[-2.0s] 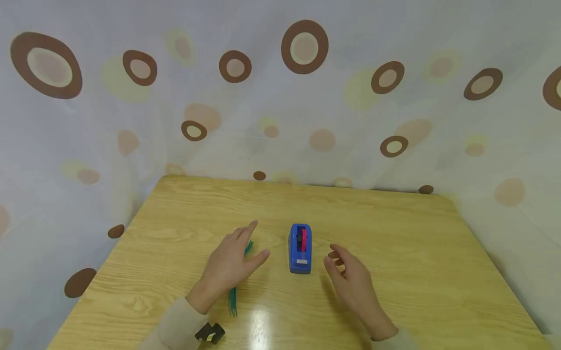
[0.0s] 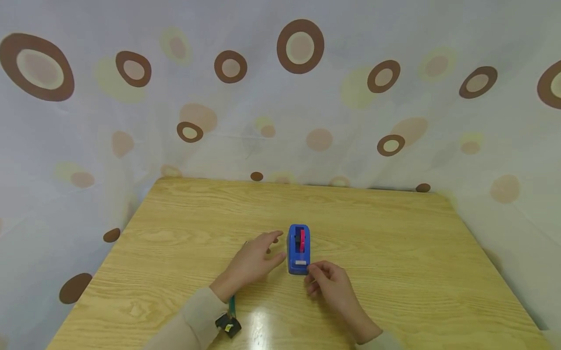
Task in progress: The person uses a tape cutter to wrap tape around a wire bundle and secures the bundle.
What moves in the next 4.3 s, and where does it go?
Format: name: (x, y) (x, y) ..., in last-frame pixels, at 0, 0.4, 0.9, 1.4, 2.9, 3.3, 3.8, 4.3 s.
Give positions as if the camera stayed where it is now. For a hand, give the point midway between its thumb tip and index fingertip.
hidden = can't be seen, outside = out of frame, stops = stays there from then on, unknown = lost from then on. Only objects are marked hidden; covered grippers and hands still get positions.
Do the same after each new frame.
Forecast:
right hand: (314, 263) (312, 264) (311, 263) (310, 263) (306, 260) (308, 260) (312, 255) (311, 252)

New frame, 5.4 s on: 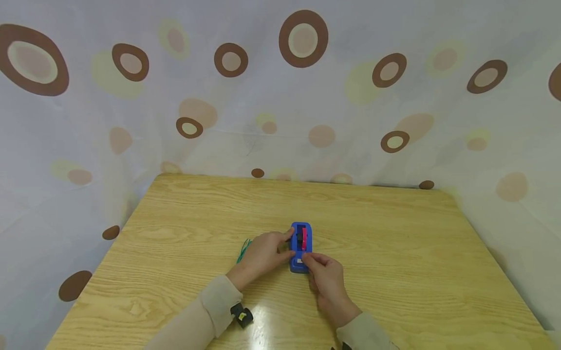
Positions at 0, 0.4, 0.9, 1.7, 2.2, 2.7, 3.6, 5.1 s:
clear tape strip: (304, 253) (304, 253) (304, 253) (305, 254) (305, 256) (305, 258) (305, 263) (305, 268)
right hand: (309, 251) (309, 251) (309, 250) (311, 255) (310, 260) (311, 262) (310, 268) (311, 279)

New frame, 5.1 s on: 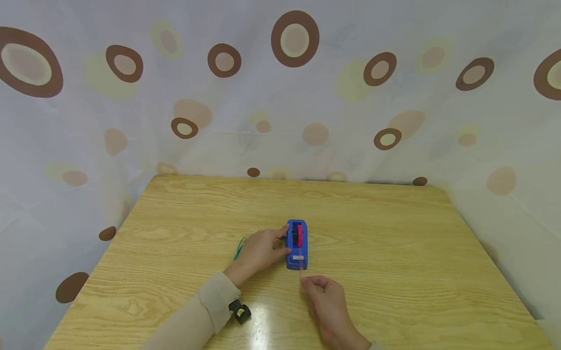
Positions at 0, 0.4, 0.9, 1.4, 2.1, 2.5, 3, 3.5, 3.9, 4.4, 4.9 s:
left hand: (296, 234) (296, 234) (296, 234) (296, 234) (286, 237) (279, 238) (267, 241) (253, 246) (243, 252) (239, 261) (241, 265)

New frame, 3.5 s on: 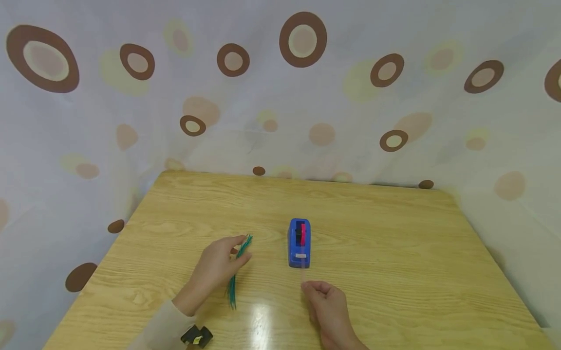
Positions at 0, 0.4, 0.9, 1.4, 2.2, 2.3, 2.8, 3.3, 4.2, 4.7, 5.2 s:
left hand: (257, 243) (247, 249) (243, 257) (244, 262) (246, 263) (246, 263) (242, 261) (240, 263) stops

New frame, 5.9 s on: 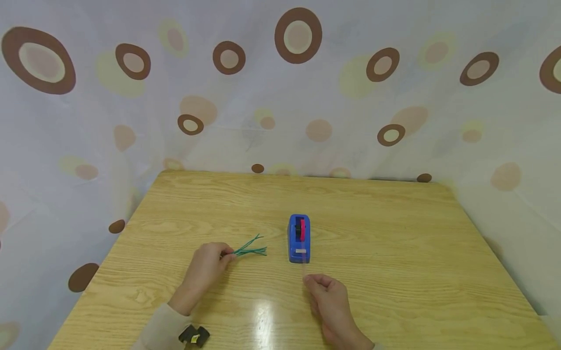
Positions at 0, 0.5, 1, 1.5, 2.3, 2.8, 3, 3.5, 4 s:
green wire bundle: (232, 254) (232, 251) (231, 249) (233, 249) (242, 241) (252, 239) (257, 239) (267, 240) (268, 240)
left hand: (244, 253) (245, 250) (244, 249) (245, 247) (254, 241) (263, 238) (267, 238) (276, 239) (278, 240)

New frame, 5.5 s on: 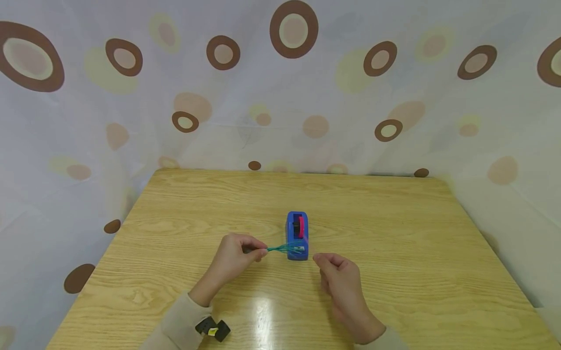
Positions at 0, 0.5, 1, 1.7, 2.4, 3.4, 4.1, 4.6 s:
green wire bundle: (265, 250) (268, 252) (274, 254) (279, 254) (285, 255) (295, 255) (299, 256) (301, 256)
left hand: (274, 248) (277, 251) (283, 254) (288, 253) (292, 253) (302, 253) (306, 254) (307, 254)
right hand: (320, 253) (319, 251) (318, 252) (315, 252) (314, 252) (311, 255) (309, 259) (308, 259)

